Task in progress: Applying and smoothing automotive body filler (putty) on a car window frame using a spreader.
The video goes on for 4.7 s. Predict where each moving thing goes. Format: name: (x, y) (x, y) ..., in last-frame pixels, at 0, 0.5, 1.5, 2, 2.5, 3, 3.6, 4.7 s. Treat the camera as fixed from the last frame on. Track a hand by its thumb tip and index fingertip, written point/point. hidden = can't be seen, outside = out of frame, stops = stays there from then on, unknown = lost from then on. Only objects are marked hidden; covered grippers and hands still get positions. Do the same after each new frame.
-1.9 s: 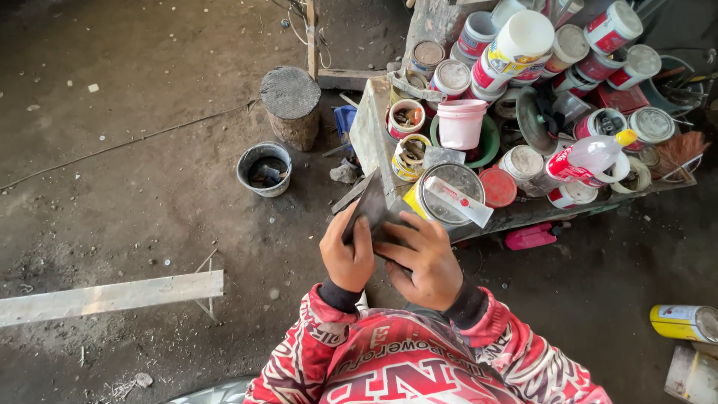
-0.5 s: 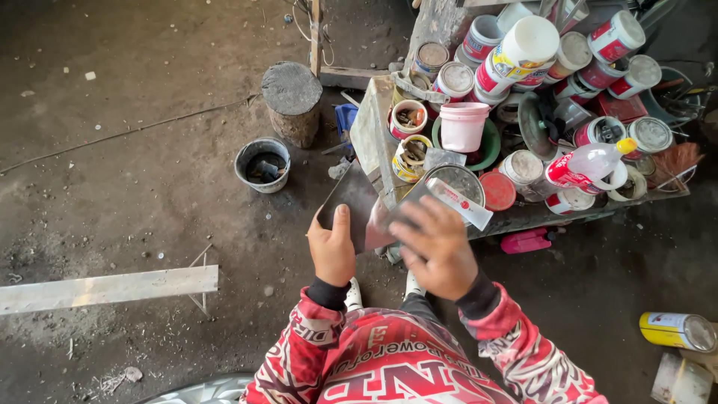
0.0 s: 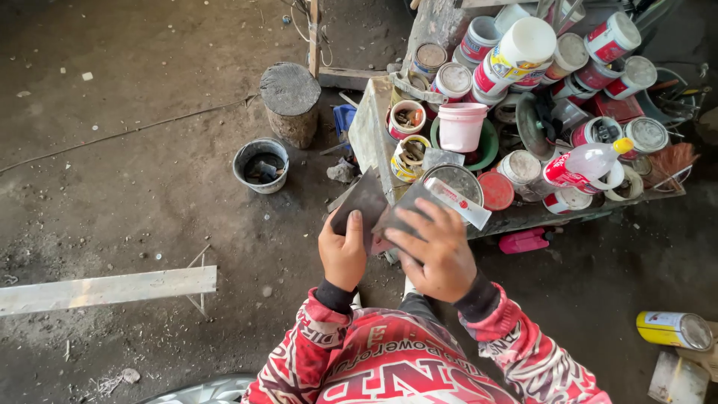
large metal putty plate: (361, 209) (370, 217) (361, 219) (361, 208) (382, 223) (371, 217) (359, 210) (372, 213)
small metal putty spreader: (407, 213) (404, 228) (401, 221) (408, 222) (417, 213) (407, 235) (412, 221) (427, 206)
left hand: (354, 214)/(353, 205) (352, 213)/(359, 205) (344, 213)/(351, 203) (349, 219)/(348, 206) (368, 230)/(367, 215) (359, 221)/(361, 209) (350, 216)/(351, 207) (361, 220)/(365, 212)
right hand: (404, 257)/(391, 236) (410, 260)/(400, 232) (419, 261)/(407, 236) (409, 264)/(400, 241) (414, 251)/(407, 227) (418, 279)/(409, 256) (404, 267)/(393, 246) (426, 245)/(416, 219)

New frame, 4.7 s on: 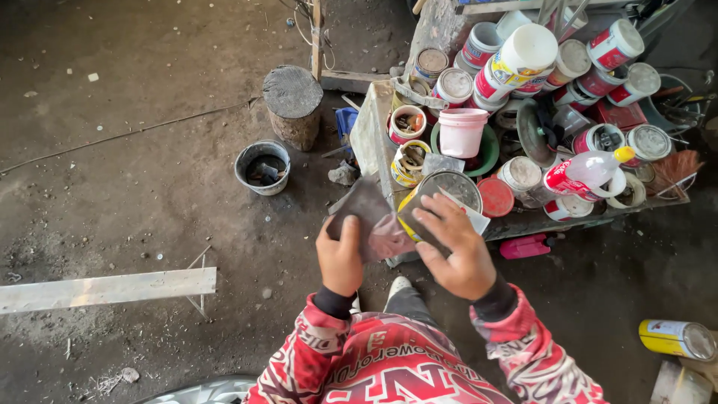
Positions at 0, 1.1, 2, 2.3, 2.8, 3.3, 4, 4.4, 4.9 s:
large metal putty plate: (367, 219) (309, 193) (50, 179) (18, 175) outside outside outside outside outside
small metal putty spreader: (421, 213) (359, 195) (109, 170) (6, 145) outside outside outside outside outside
left hand: (355, 226)/(359, 217) (304, 206)/(292, 198) (57, 197)/(43, 187) outside outside outside outside outside outside
right hand: (419, 252)/(410, 226) (379, 220)/(359, 211) (157, 203)/(116, 200) (58, 158)/(7, 152) outside outside outside outside outside

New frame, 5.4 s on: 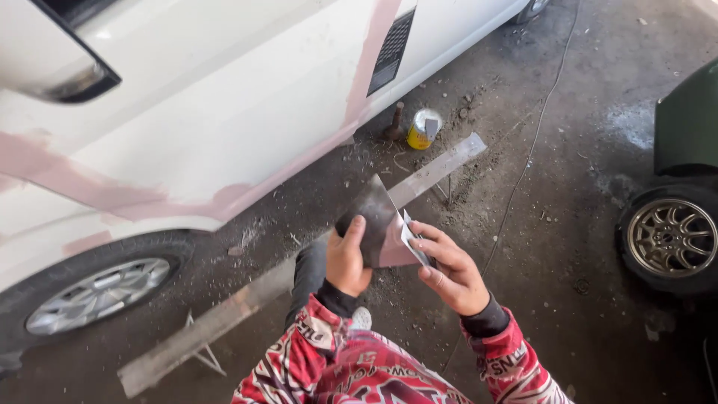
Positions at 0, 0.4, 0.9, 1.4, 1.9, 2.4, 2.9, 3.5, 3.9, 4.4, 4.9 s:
large metal putty plate: (376, 224) (375, 210) (357, 184) (327, 43) outside outside outside outside outside outside outside
small metal putty spreader: (413, 239) (408, 210) (382, 186) outside outside outside outside outside outside outside outside
left hand: (359, 219)/(367, 208) (366, 219)/(368, 210) (346, 179)/(353, 173) (306, 36)/(314, 29) outside outside outside outside outside outside outside
right hand: (423, 272)/(414, 246) (407, 249)/(395, 223) (390, 224)/(377, 200) outside outside outside outside outside outside outside outside

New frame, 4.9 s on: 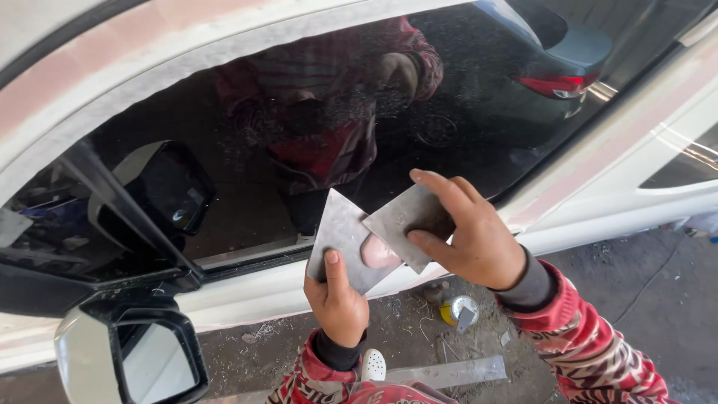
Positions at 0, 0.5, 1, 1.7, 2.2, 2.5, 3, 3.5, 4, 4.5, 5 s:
large metal putty plate: (350, 244) (361, 257) (379, 268) (382, 273) (381, 273) (381, 272) (383, 271) (378, 272) (375, 276) (373, 275) (369, 275)
small metal putty spreader: (411, 224) (570, 152) outside outside outside outside outside outside outside outside outside
left hand: (330, 256)/(343, 238) (334, 246)/(343, 234) (356, 260)/(360, 250) (358, 267)/(361, 259) (358, 266)/(362, 259) (359, 266)/(362, 258) (360, 266)/(363, 257) (355, 267)/(359, 261) (351, 270)/(357, 263) stops
right hand: (415, 237)/(416, 171) (564, 158)/(679, 159) outside outside outside outside outside outside outside outside outside

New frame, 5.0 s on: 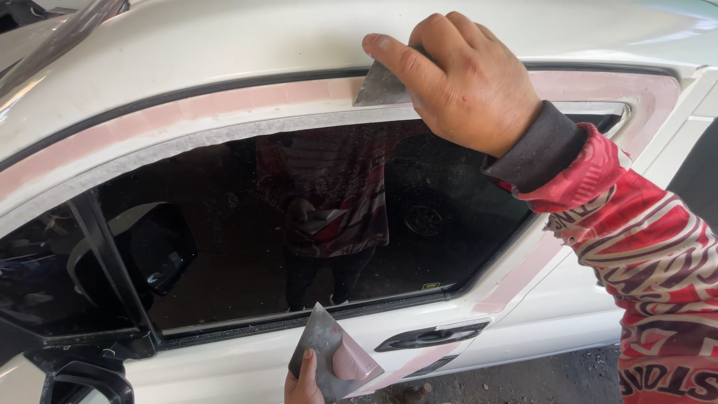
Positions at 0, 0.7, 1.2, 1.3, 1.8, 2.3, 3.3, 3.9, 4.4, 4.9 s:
large metal putty plate: (331, 355) (328, 354) (324, 357) (323, 358) (314, 360) (311, 361) (296, 362) (286, 364) (281, 367) (274, 370)
small metal putty spreader: (383, 85) (354, 88) (313, 94) (307, 92) (280, 98) (267, 100) (209, 91) (186, 88) (171, 103) (149, 114)
left hand: (307, 347)/(316, 342) (302, 347)/(313, 342) (298, 350)/(308, 347) (297, 352)/(307, 347) (287, 355)/(297, 349) (284, 356)/(293, 349) (268, 358)/(278, 352) (257, 362)/(268, 354) (251, 366)/(262, 357) (245, 370)/(256, 361)
right hand: (425, 65)/(379, 40) (397, 67)/(343, 41) (355, 77)/(297, 51) (350, 73)/(289, 45) (325, 79)/(258, 54) (314, 79)/(245, 56) (263, 76)/(172, 40) (234, 69)/(147, 41) (212, 81)/(126, 57) (186, 92)/(98, 71)

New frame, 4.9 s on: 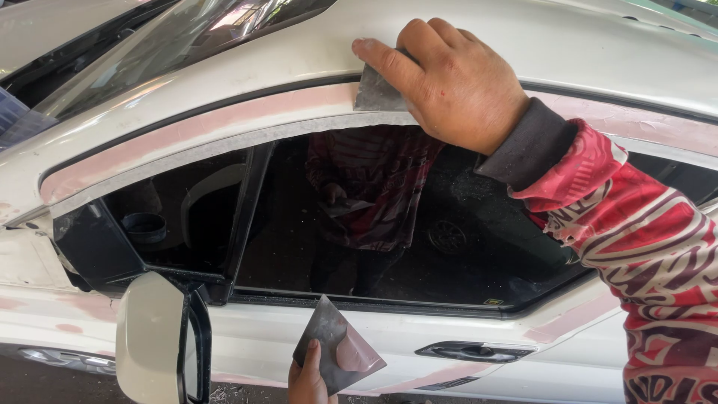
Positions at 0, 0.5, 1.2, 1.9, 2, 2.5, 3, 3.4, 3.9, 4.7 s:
large metal putty plate: (335, 347) (331, 347) (324, 345) (317, 346) (316, 347) (348, 348) (378, 350) (459, 291) (510, 311) (472, 329)
small metal putty spreader: (380, 89) (351, 95) (327, 96) (300, 94) (292, 74) (368, 285) (440, 339) (553, 312) (581, 296) outside
left hand: (312, 340)/(317, 334) (306, 341)/(312, 334) (298, 340)/(305, 336) (290, 344)/(298, 338) (289, 343)/(298, 337) (322, 328)/(331, 318) (369, 327)/(372, 323) (445, 290)/(445, 282) (501, 319)/(496, 308) (458, 322)/(450, 312)
right hand: (413, 76)/(367, 43) (383, 84)/(328, 50) (355, 83)/(293, 51) (324, 77)/(260, 49) (320, 61)/(260, 31) (376, 291)/(366, 236) (438, 347)/(432, 294) (544, 320)/(575, 272) (573, 308)/(601, 259) outside

